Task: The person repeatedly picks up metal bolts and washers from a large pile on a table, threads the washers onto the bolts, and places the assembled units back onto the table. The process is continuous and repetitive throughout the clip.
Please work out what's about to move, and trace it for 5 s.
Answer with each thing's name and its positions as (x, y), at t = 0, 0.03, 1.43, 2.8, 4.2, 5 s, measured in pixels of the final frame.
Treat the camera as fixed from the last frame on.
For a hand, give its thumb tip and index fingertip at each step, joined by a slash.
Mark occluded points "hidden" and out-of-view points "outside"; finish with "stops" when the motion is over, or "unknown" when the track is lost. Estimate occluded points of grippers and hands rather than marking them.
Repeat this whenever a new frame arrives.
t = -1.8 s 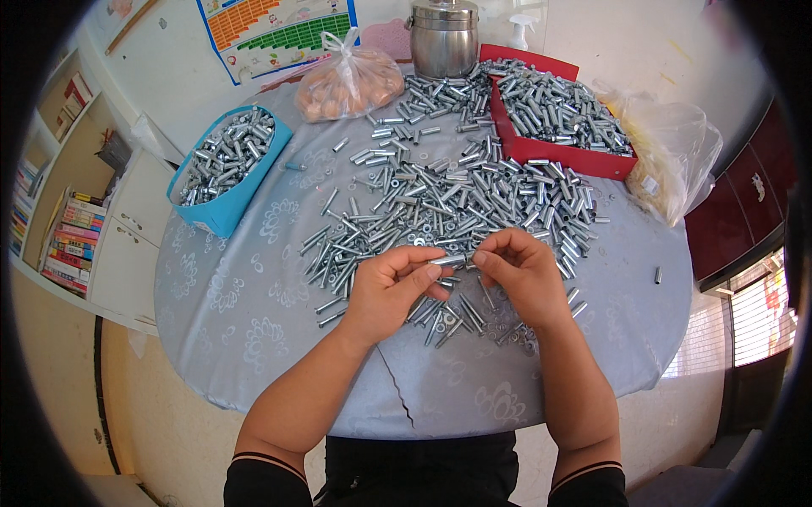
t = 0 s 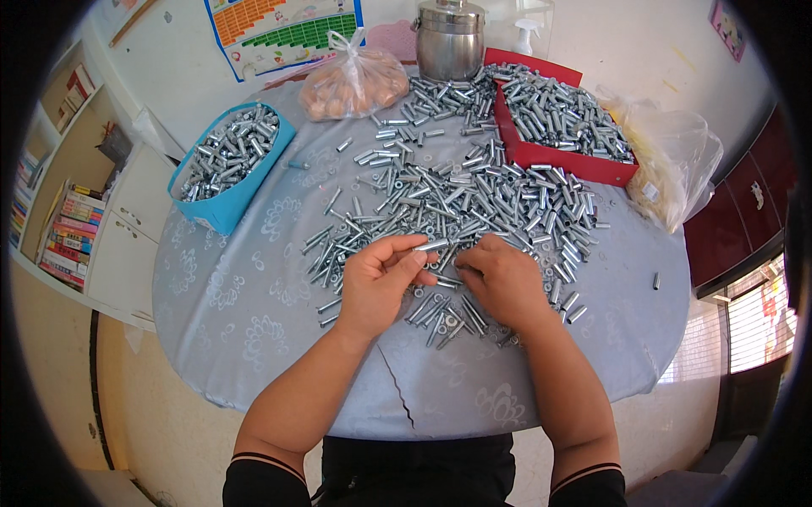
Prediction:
silver expansion bolt with sleeve: (433, 245) (431, 245) (443, 259) (445, 259) (450, 261) hidden
left hand: (420, 255)/(426, 239) (420, 255)/(426, 239) (430, 268)/(437, 252) (430, 266)/(438, 252) (436, 274)/(443, 254) (391, 242)/(391, 221)
right hand: (467, 272)/(464, 264) (467, 274)/(465, 266) (477, 249)/(472, 261) (470, 266)/(469, 254) (473, 262)/(470, 257) (534, 225)/(522, 212)

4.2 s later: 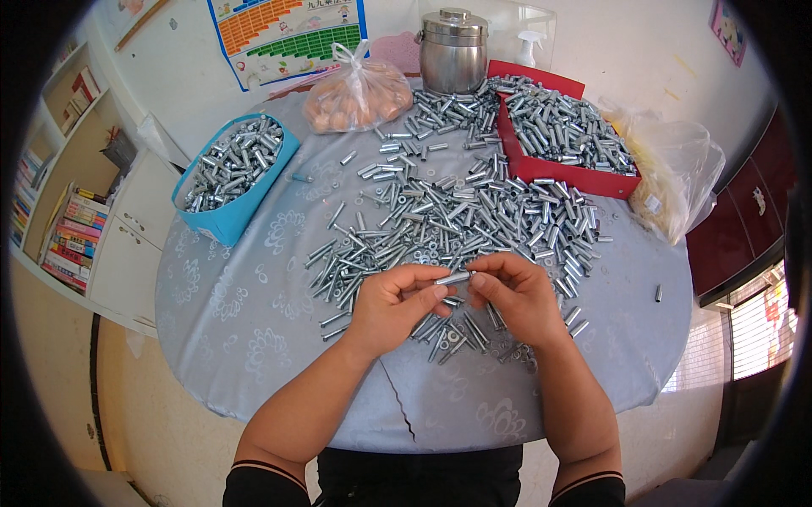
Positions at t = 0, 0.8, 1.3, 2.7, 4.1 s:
left hand: (439, 290)/(446, 270) (394, 258)/(394, 238) (431, 300)/(434, 283) (427, 286)/(426, 277) (421, 275)/(419, 261)
right hand: (475, 279)/(472, 273) (536, 241)/(524, 228) (557, 233)/(546, 230) (516, 252)/(518, 237) (485, 278)/(484, 262)

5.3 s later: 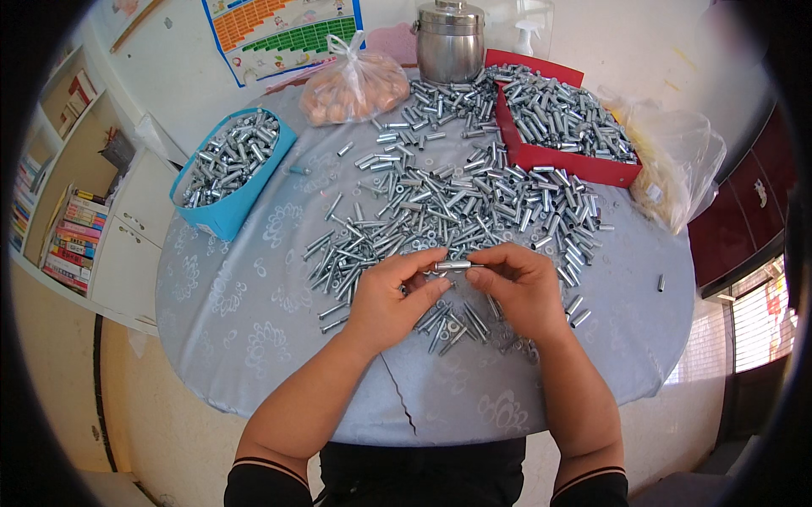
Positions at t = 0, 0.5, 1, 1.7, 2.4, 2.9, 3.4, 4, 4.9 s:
silver threaded bolt: (444, 266) (445, 257) (436, 251) (441, 257) (450, 270) (440, 255) stops
silver metal sleeve: (454, 265) (446, 257) (436, 251) (441, 257) (450, 270) (440, 255) stops
left hand: (441, 286)/(442, 257) (427, 267)/(429, 252) (420, 261)/(422, 247) (425, 266)/(427, 251) (436, 277)/(440, 262) (424, 264)/(428, 250) unknown
right hand: (472, 276)/(472, 262) (482, 266)/(478, 251) (485, 289)/(471, 280) (479, 283)/(480, 276) (469, 278)/(473, 266) (495, 267)/(496, 258) (508, 280)/(507, 275) (498, 292)/(495, 282) (500, 306)/(496, 298)

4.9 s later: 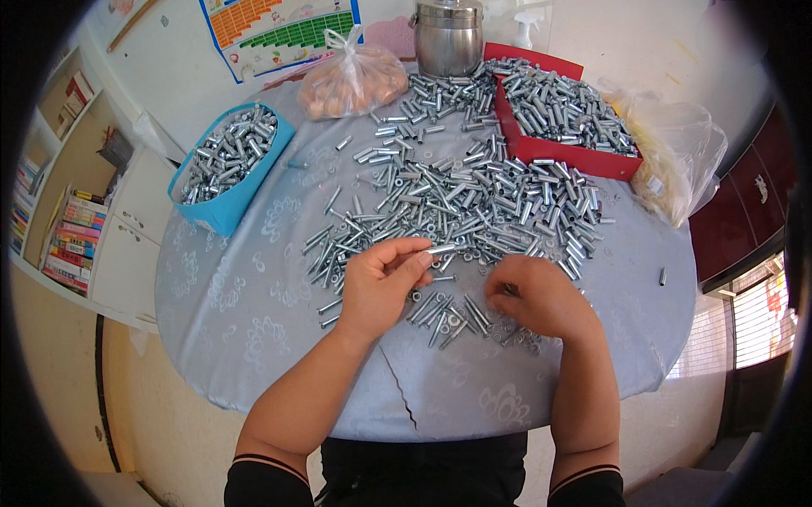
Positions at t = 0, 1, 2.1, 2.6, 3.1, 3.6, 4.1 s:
silver threaded bolt: (441, 248) (446, 256) (443, 252) (446, 253) (449, 255) (455, 261) (454, 260)
silver metal sleeve: (441, 248) (446, 256) (443, 252) (446, 253) (449, 255) (455, 261) (454, 260)
left hand: (424, 257)/(428, 244) (429, 261)/(434, 248) (426, 258)/(431, 244) (428, 258)/(434, 247) (431, 260)/(437, 249) (436, 270)/(442, 253) (436, 270)/(443, 253)
right hand: (502, 299)/(497, 291) (495, 273)/(488, 260) (490, 272)/(491, 269) (487, 256)/(486, 254) (480, 261)/(479, 257) (477, 270)/(478, 256) (478, 269)/(478, 258)

